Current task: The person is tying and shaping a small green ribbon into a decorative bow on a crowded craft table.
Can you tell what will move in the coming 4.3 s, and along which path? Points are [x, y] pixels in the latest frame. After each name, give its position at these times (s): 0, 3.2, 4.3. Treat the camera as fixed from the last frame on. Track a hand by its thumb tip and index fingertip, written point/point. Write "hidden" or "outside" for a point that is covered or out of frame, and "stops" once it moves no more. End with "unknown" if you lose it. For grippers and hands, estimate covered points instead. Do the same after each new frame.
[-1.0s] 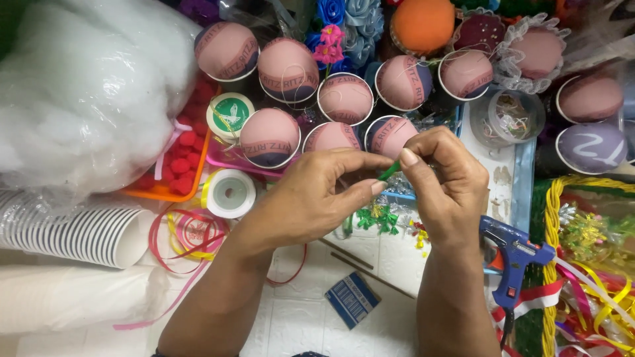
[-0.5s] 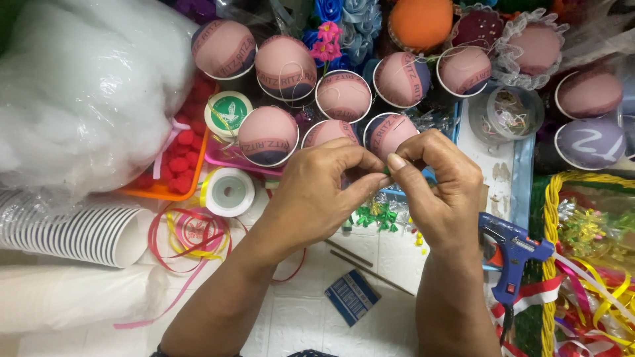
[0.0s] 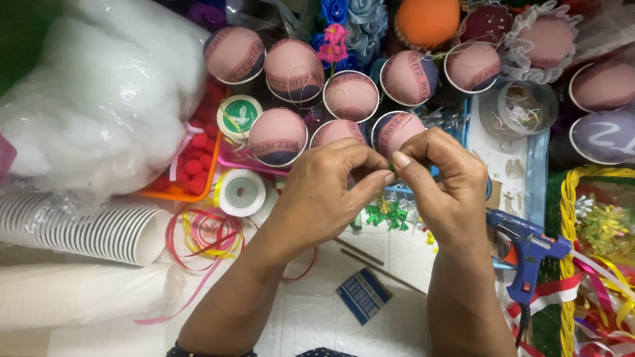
right hand: [397, 155]/[401, 171] [409, 159]/[412, 173] [410, 161]/[411, 177]

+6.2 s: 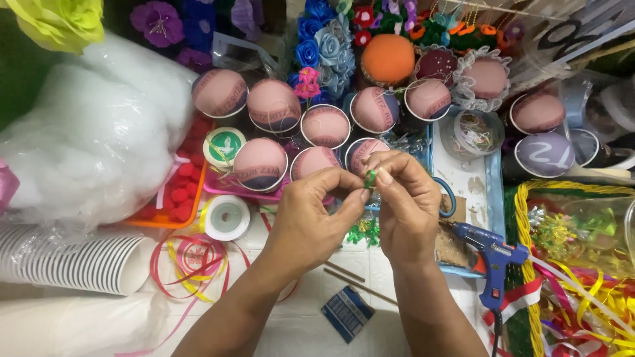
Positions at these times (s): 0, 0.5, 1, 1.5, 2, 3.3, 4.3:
small green ribbon: [370, 179] [366, 193] [370, 192] [371, 192] [370, 193] [370, 179] [368, 179]
left hand: [367, 195]/[368, 198] [362, 203]/[369, 200] [363, 216]/[376, 201] [366, 205]/[371, 208] [361, 212]/[371, 200] [365, 190]/[367, 193] [364, 188]/[362, 190]
right hand: [383, 173]/[375, 181] [368, 182]/[364, 185] [378, 180]/[375, 186] [373, 179]/[372, 188] [384, 172]/[382, 188] [382, 176]/[374, 184] [371, 177]/[368, 182]

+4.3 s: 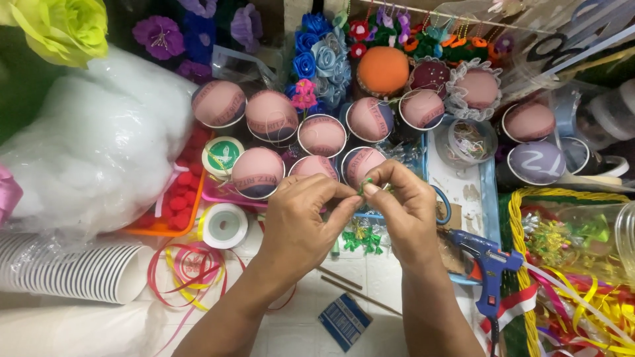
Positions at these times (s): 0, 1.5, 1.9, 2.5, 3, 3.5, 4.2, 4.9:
small green ribbon: [364, 187] [366, 199] [363, 206] [370, 198] [363, 186] [366, 195] stops
left hand: [360, 197]/[358, 198] [358, 210]/[364, 215] [356, 221]/[366, 212] [363, 212]/[372, 195] [357, 199]/[364, 199] [356, 212]/[365, 199] [360, 205]/[364, 203] [358, 199]/[363, 199]
right hand: [367, 186]/[364, 191] [382, 184]/[368, 178] [376, 189]/[369, 193] [379, 183]/[378, 187] [386, 183]/[366, 180] [378, 183]/[371, 192] [372, 183]/[363, 196] [370, 184]/[360, 196]

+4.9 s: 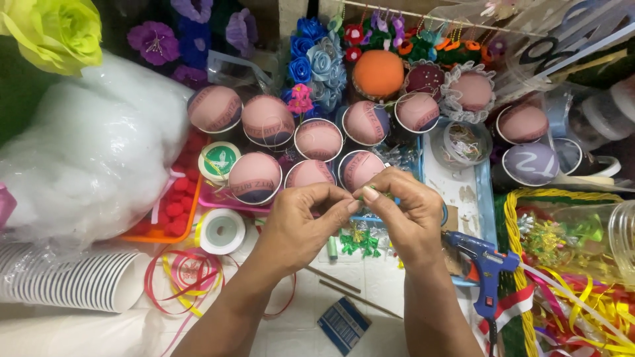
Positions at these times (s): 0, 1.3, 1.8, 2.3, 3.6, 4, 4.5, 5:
small green ribbon: [362, 194] [362, 198] [363, 200] [361, 199] [342, 188] [350, 193] [345, 204] [357, 192]
left hand: [355, 202]/[360, 202] [355, 206]/[365, 206] [354, 214]/[364, 202] [348, 205]/[361, 208] [338, 193]/[353, 179] [344, 203]/[358, 191] [347, 196]/[362, 192] [354, 192]/[363, 183]
right hand: [366, 188]/[357, 200] [367, 193]/[361, 202] [371, 188]/[366, 197] [365, 191]/[360, 201] [359, 194]/[340, 189] [354, 191]/[351, 188] [360, 188]/[354, 195] [372, 182]/[367, 190]

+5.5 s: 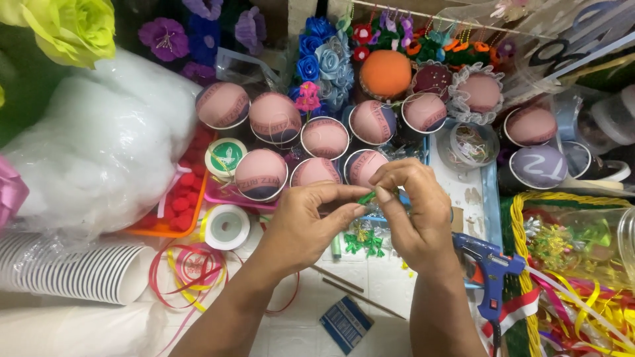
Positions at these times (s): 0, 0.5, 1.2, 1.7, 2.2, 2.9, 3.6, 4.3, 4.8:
small green ribbon: [367, 197] [371, 195] [371, 184] [371, 192] [373, 195] [363, 200] [365, 195] [360, 200] [347, 186]
left hand: [362, 207]/[370, 192] [358, 202]/[370, 194] [356, 190]/[365, 185] [361, 201]/[368, 191] [356, 197]/[364, 197] [353, 197]/[360, 200] [354, 199]/[361, 203] [353, 195]/[363, 194] [341, 180]/[355, 170]
right hand: [384, 185]/[379, 195] [390, 182]/[383, 188] [394, 185]/[375, 180] [377, 185]/[371, 189] [375, 186]/[368, 192] [364, 192]/[361, 195] [372, 187]/[367, 191] [360, 193]/[356, 195] [356, 191]/[346, 174]

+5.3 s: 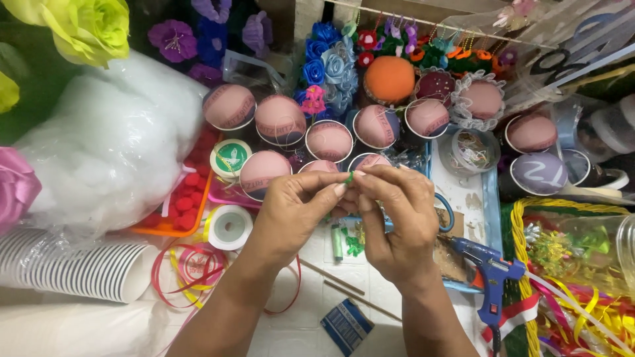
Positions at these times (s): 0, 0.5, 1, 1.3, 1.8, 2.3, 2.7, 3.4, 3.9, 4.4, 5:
small green ribbon: [349, 179] [365, 201] [415, 194] [397, 188] [378, 206] [377, 207] [377, 216] [378, 206] [380, 194] [377, 200] [370, 205]
left hand: [349, 187]/[360, 176] [363, 202]/[378, 195] [363, 232]/[379, 209] [373, 229]/[376, 188] [371, 212]/[378, 210] [369, 214]/[381, 215] [375, 230]/[385, 226] [370, 221]/[381, 211] [364, 210]/[374, 206] [362, 216]/[372, 211] [358, 202]/[369, 208]
right hand: [369, 193]/[357, 173] [378, 190]/[374, 193] [441, 178]/[429, 188] [409, 186]/[404, 195] [389, 196]/[386, 204] [386, 195]/[381, 206] [386, 196]/[382, 210] [391, 186]/[386, 203] [391, 197]/[377, 192] [380, 192]/[375, 198] [366, 194]/[364, 203]

